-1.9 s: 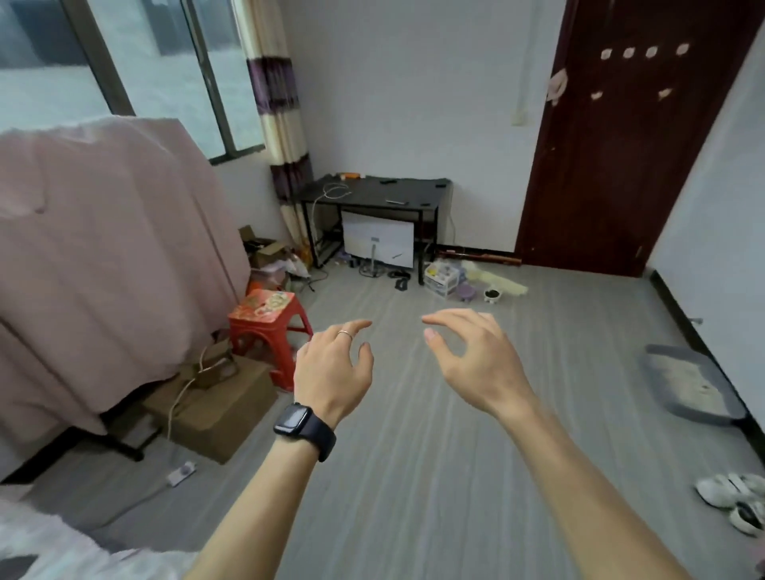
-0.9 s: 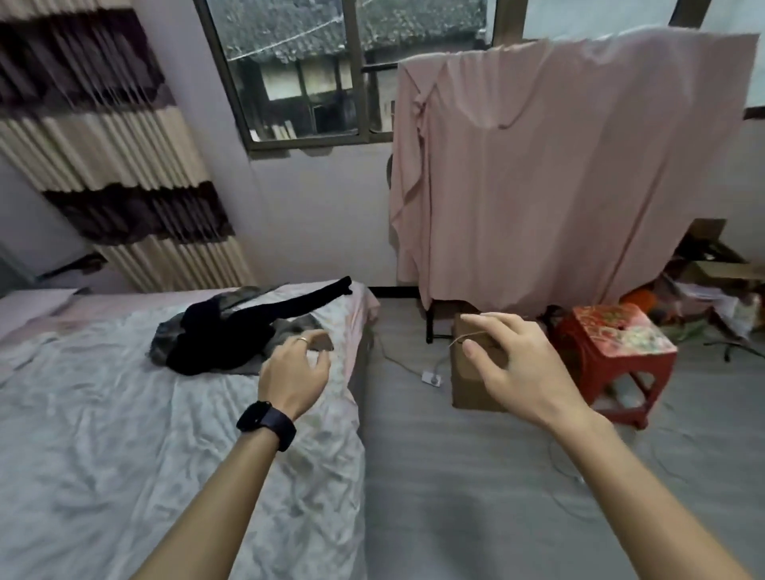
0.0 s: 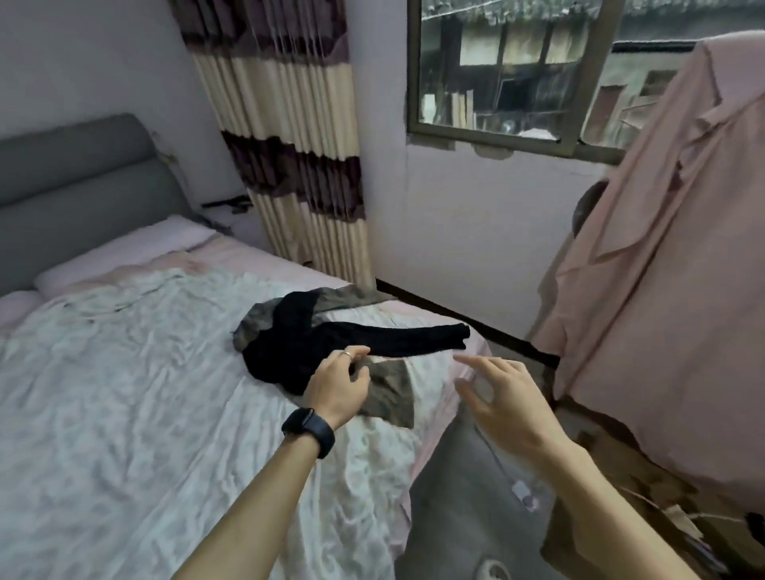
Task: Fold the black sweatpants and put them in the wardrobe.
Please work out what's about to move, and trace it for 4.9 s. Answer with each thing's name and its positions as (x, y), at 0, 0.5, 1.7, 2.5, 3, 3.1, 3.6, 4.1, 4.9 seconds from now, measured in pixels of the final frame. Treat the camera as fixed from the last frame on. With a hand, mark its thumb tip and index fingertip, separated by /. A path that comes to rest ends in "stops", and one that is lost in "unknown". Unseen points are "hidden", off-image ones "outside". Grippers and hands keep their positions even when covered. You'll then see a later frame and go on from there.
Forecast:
black sweatpants: (305, 347) (305, 347) (301, 338) (312, 270) (330, 247) (334, 241) (362, 223) (462, 314) outside
left hand: (365, 368)/(368, 353) (293, 342)/(292, 331) (337, 357)/(323, 358) (282, 226)/(284, 219) (233, 221)/(235, 216) (236, 201)/(233, 210) (247, 123)/(220, 118) (229, 68)/(148, 69) unknown
right hand: (459, 382)/(456, 354) (374, 300)/(364, 291) (329, 341)/(331, 338) (329, 273)/(326, 277) (354, 190)/(341, 185) (348, 176)/(342, 164) (374, 49)/(383, 49) (564, 8)/(543, 57) (540, 440)/(556, 452)

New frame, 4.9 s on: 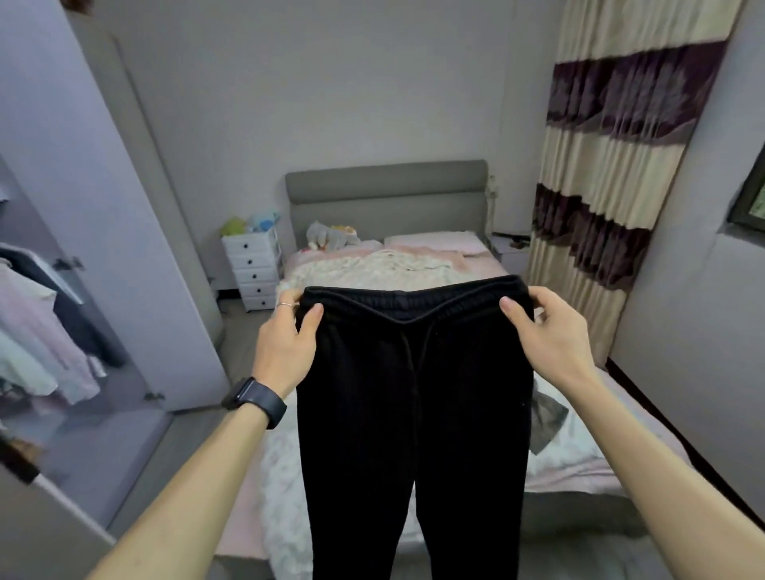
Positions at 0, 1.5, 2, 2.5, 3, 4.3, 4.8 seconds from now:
black sweatpants: (415, 448) (362, 311) (379, 365) (392, 376) (400, 386) (406, 404) (404, 402)
left hand: (317, 307)/(308, 295) (331, 272)/(322, 268) (376, 389)/(375, 388) (410, 464)/(408, 461) (414, 471)/(410, 474) (420, 558)/(415, 526) (405, 548)/(409, 525)
right hand: (502, 296)/(505, 305) (389, 271)/(395, 263) (427, 398)/(434, 398) (452, 462)/(459, 458) (474, 492)/(476, 495) (478, 534)/(480, 518) (494, 523)/(492, 518)

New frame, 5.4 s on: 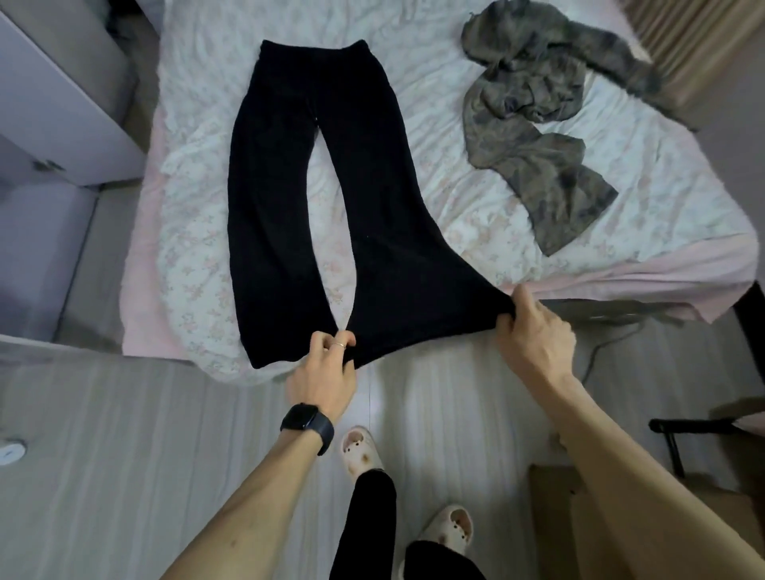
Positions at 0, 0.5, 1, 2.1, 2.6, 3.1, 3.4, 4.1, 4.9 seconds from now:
black sweatpants: (365, 173) (376, 191) (369, 187) (268, 180) (258, 174) (252, 175) (234, 181) (240, 191) (264, 168)
left hand: (347, 360)/(351, 341) (357, 390)/(369, 374) (387, 395)/(391, 382) (222, 361)/(222, 364) (241, 390)/(235, 362) (217, 382)/(213, 367) (169, 355)/(175, 326) (191, 408)/(200, 396) (285, 335)/(291, 323)
right hand: (507, 319)/(515, 314) (502, 380)/(488, 371) (497, 381)/(492, 365) (322, 355)/(333, 363) (321, 354)/(310, 344) (319, 359)/(325, 345) (322, 350)/(314, 340) (299, 388)/(304, 381) (365, 325)/(376, 319)

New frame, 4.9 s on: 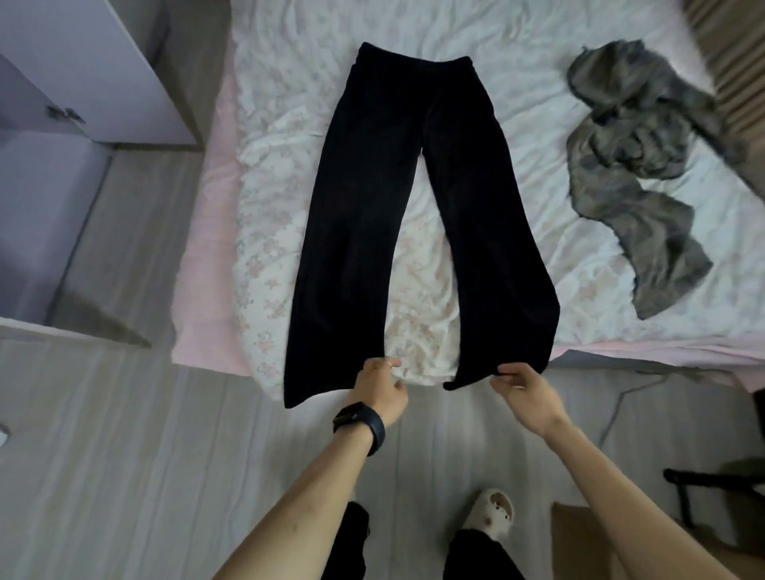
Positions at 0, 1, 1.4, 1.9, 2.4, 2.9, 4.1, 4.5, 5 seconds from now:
black sweatpants: (394, 191) (490, 188) (508, 187) (498, 180) (410, 175) (367, 216) (380, 182) (378, 157) (396, 141)
left hand: (396, 380)/(396, 364) (556, 331)/(538, 340) (547, 346)/(527, 337) (533, 365)/(517, 354) (375, 410)/(373, 418) (289, 386)/(291, 384) (320, 219)/(319, 232) (360, 178)/(340, 180) (393, 116)/(386, 118)
right hand: (488, 381)/(494, 374) (558, 311)/(562, 320) (544, 269)/(557, 279) (503, 249)/(519, 257) (435, 241)/(442, 244) (363, 254)/(370, 255) (350, 163)/(355, 166) (402, 127)/(405, 143) (446, 81)/(450, 89)

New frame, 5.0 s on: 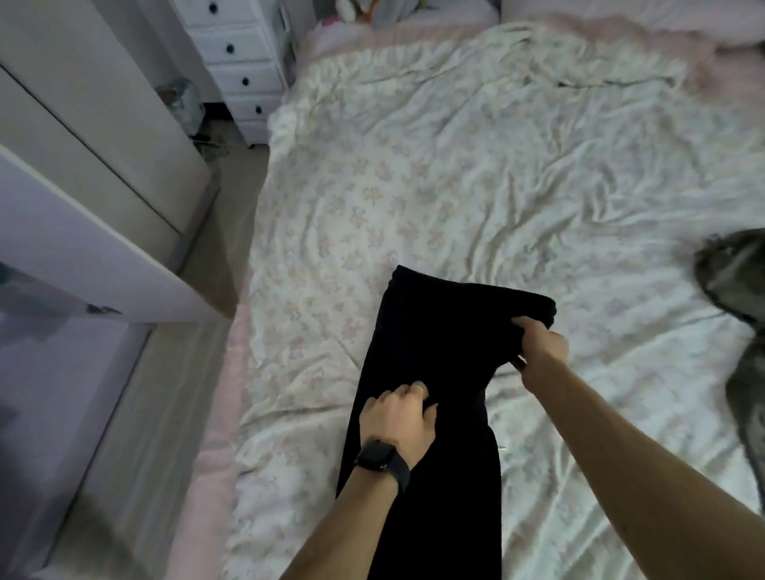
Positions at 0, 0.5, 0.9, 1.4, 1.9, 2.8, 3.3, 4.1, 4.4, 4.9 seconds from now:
black sweatpants: (442, 431) (416, 406) (422, 379) (413, 372) (424, 431) (431, 440) (420, 451) (407, 500) (407, 511) (404, 526)
left hand: (436, 402)/(425, 395) (369, 363)/(366, 368) (409, 292)/(394, 283) (387, 260)/(365, 264) (433, 376)/(429, 340) (397, 378)/(377, 351) (342, 403)/(342, 414) (334, 483)/(334, 503) outside outside
right hand: (510, 325)/(517, 334) (464, 307)/(466, 308) (446, 272)/(452, 294) (436, 262)/(445, 265) (495, 406)/(481, 427) (499, 393)/(489, 422) (506, 409)/(510, 423) (461, 532)/(464, 553) outside outside

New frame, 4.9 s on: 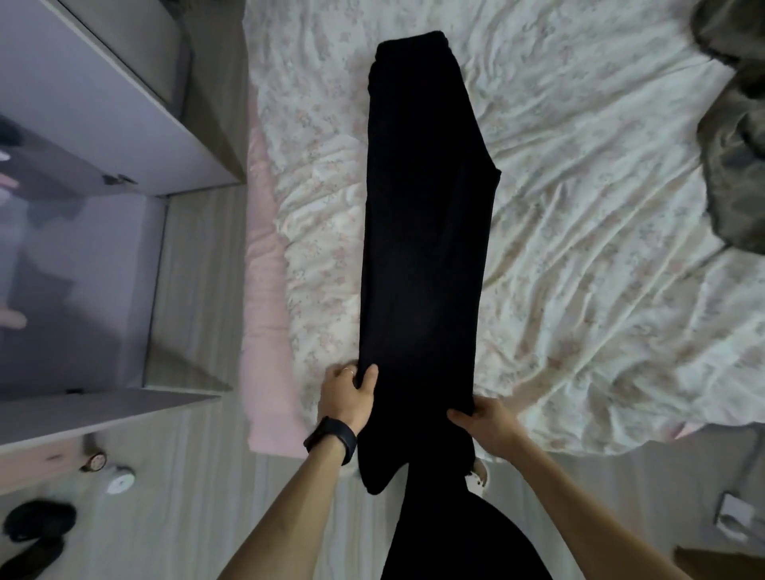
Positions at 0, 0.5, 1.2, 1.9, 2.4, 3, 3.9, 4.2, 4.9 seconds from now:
black sweatpants: (424, 263) (424, 269) (416, 370) (401, 443) outside outside (403, 291) (413, 193) (424, 191)
left hand: (374, 366)/(368, 383) (396, 463)/(384, 450) (372, 555)/(369, 561) outside outside outside (296, 165)/(292, 171) (345, 102)/(341, 84) (384, 106)/(374, 94)
right hand: (451, 413)/(449, 407) (446, 447)/(449, 441) (464, 576)/(458, 562) outside outside outside (547, 161)/(547, 180) (510, 64)/(513, 71) (483, 101)/(499, 98)

